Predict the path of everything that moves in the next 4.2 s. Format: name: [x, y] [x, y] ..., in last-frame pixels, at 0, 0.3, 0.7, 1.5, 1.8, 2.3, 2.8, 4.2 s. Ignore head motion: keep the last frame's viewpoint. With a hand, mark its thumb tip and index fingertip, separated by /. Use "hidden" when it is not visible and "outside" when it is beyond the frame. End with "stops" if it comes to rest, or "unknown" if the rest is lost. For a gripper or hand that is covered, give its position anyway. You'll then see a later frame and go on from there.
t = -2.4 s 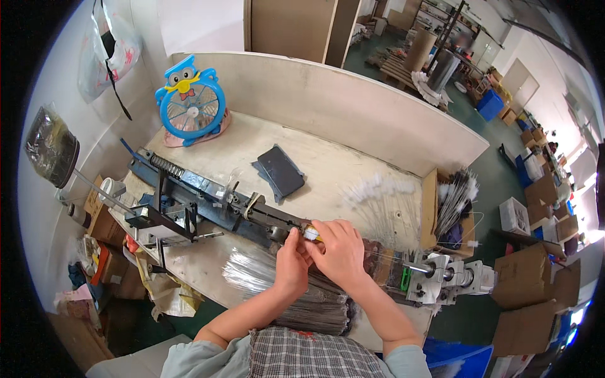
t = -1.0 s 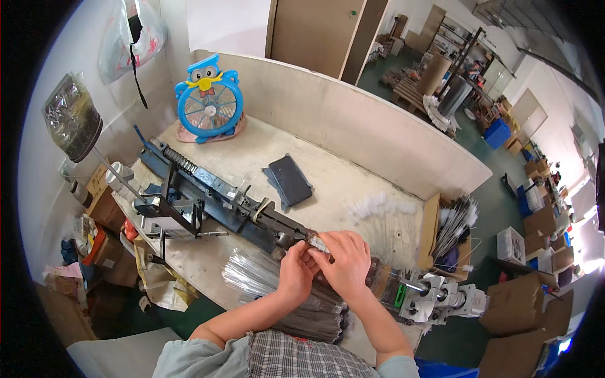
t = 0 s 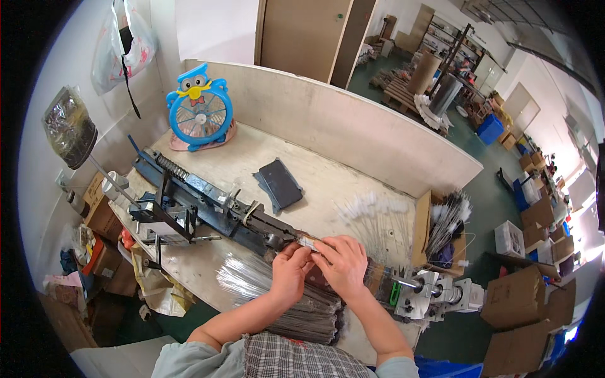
yellow bristle clamp: [310, 238] [312, 238] [310, 243] [303, 255] [303, 255] [303, 255] [303, 255] hidden
white lever handle: hidden hidden hidden [291, 267] [291, 267] [292, 264] [267, 252] [263, 252]
wire brush with white bristles: [308, 244] [311, 244] [321, 250] [321, 250] [321, 250] [321, 250] [321, 250] hidden
black cutter crank handle: [153, 266] [153, 266] [153, 266] [130, 244] [151, 264] stops
left hand: [305, 248]/[305, 247] [300, 243]/[307, 243] [276, 241]/[303, 243] [124, 244]/[132, 248] [164, 254]/[172, 256] [302, 271]/[298, 266] [255, 252]/[274, 272] [263, 239]/[277, 250]
right hand: [317, 256]/[320, 245] [320, 256]/[324, 245] [325, 264]/[327, 258] [315, 300]/[315, 293] [315, 303]/[316, 297] [343, 308]/[339, 301] [428, 278]/[426, 269] [294, 242]/[298, 240]

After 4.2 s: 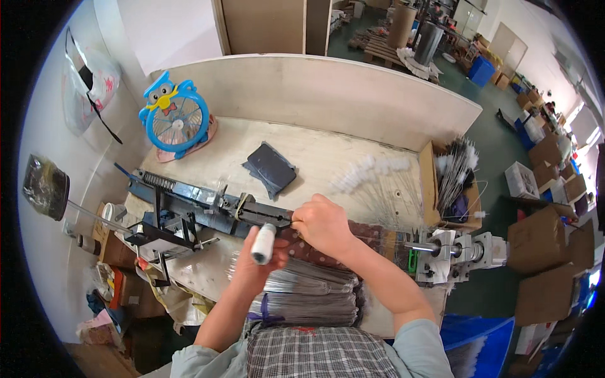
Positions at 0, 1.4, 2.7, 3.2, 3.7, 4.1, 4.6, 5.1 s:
yellow bristle clamp: hidden [313, 257] [364, 229] [305, 220] [315, 224] [315, 222] [314, 219] [311, 218]
white lever handle: [264, 244] [292, 252] stops
wire brush with white bristles: hidden [202, 245] [346, 237] [302, 223] [300, 224] stops
left hand: [261, 229]/[278, 238] [201, 245]/[208, 249] [343, 238]/[347, 238] [307, 228]/[314, 233] [284, 223]/[306, 224] [301, 230]/[304, 227] [310, 229]/[310, 229] [304, 229]/[306, 227]
right hand: [294, 226]/[297, 223] [312, 264]/[320, 254] [368, 232]/[363, 226] [319, 224]/[319, 217] [313, 230]/[314, 218] [316, 232]/[310, 221] [327, 235]/[323, 221] [319, 235]/[320, 224]

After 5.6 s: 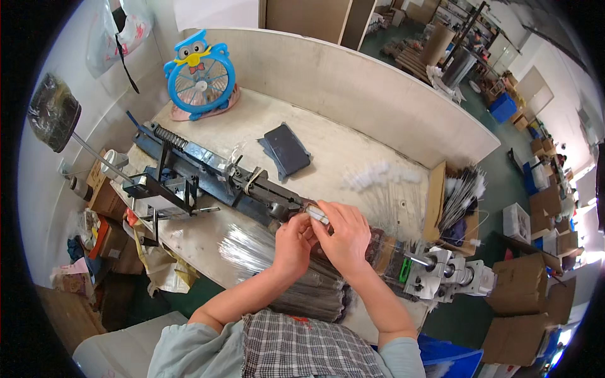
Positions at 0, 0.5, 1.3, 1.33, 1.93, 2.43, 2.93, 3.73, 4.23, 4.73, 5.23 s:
yellow bristle clamp: [319, 210] [321, 212] [310, 226] stops
white lever handle: [298, 237] [298, 237] [298, 237] [298, 237] [298, 237] [267, 228] [274, 232] stops
wire brush with white bristles: [318, 215] [319, 215] [337, 216] [337, 216] [337, 216] [337, 216] [337, 216] [332, 214] hidden hidden hidden
wire brush with white bristles: hidden hidden hidden hidden hidden hidden hidden hidden hidden [399, 236] [353, 230]
left hand: [306, 215]/[312, 216] [300, 211]/[311, 214] [185, 226]/[193, 225] [166, 226]/[174, 227] [208, 234]/[215, 233] [262, 211]/[285, 231] [352, 267]/[354, 261] [392, 244]/[395, 240] [374, 238]/[380, 229] [389, 231]/[399, 232] [372, 233]/[376, 242]
right hand: [318, 221]/[322, 206] [333, 229]/[337, 218] [335, 277]/[335, 275] [336, 278]/[335, 276] [341, 276]/[341, 275] [354, 267]/[354, 266] [354, 275]/[358, 272] [372, 273]/[371, 268] [381, 272]/[377, 269] [415, 244]/[413, 241] [393, 253]/[391, 247]

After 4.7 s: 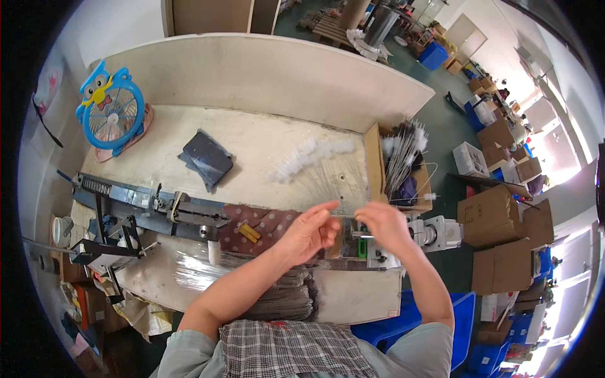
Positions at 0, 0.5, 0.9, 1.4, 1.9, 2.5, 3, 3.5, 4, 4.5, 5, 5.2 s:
yellow bristle clamp: [249, 232] [249, 232] [249, 232] [249, 232] [243, 230] [256, 247] [288, 224] [247, 210] [261, 222] [251, 217] stops
white lever handle: [215, 252] [215, 252] [215, 252] [244, 251] [225, 243] [230, 249] stops
wire brush with white bristles: [342, 216] [290, 226] [234, 222] [226, 215] [240, 221] [240, 221] [270, 225] [243, 217] [242, 221] [238, 221] [244, 222] [248, 222]
left hand: [330, 215]/[341, 211] [311, 223]/[321, 228] [238, 237]/[258, 240] [247, 243]/[232, 256] [242, 246]/[236, 251] [147, 253]/[153, 254] [268, 230]/[275, 232] [242, 224]/[249, 225] [231, 222]/[250, 223] [241, 227]/[247, 223] stops
right hand: [363, 218]/[360, 215] [342, 234]/[338, 229] [255, 229]/[256, 225] [240, 222]/[242, 219] [250, 237]/[250, 231] [262, 251]/[264, 241] [297, 229]/[295, 218] [257, 215]/[258, 209] [252, 227]/[254, 213] [259, 230]/[255, 220] [262, 231]/[257, 217] [261, 229]/[259, 215]

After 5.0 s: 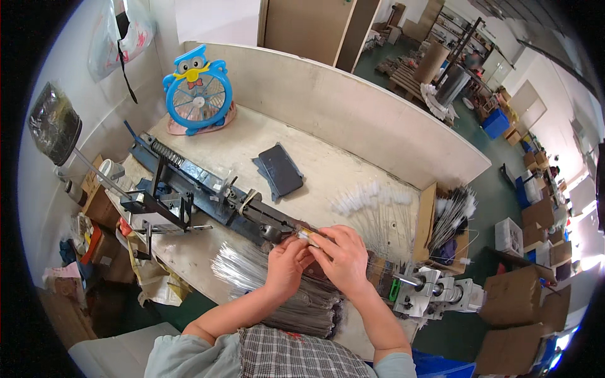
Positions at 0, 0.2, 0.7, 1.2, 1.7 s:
yellow bristle clamp: [308, 232] [309, 233] [312, 233] [300, 245] [299, 248]
left hand: [301, 241]/[306, 238] [302, 241]/[308, 238] [299, 237]/[308, 237] [272, 234]/[297, 238] [155, 241]/[162, 243]
right hand: [316, 250]/[317, 237] [315, 249]/[319, 236] [321, 252]/[327, 239] [336, 267]/[339, 259] [342, 300]/[342, 299]

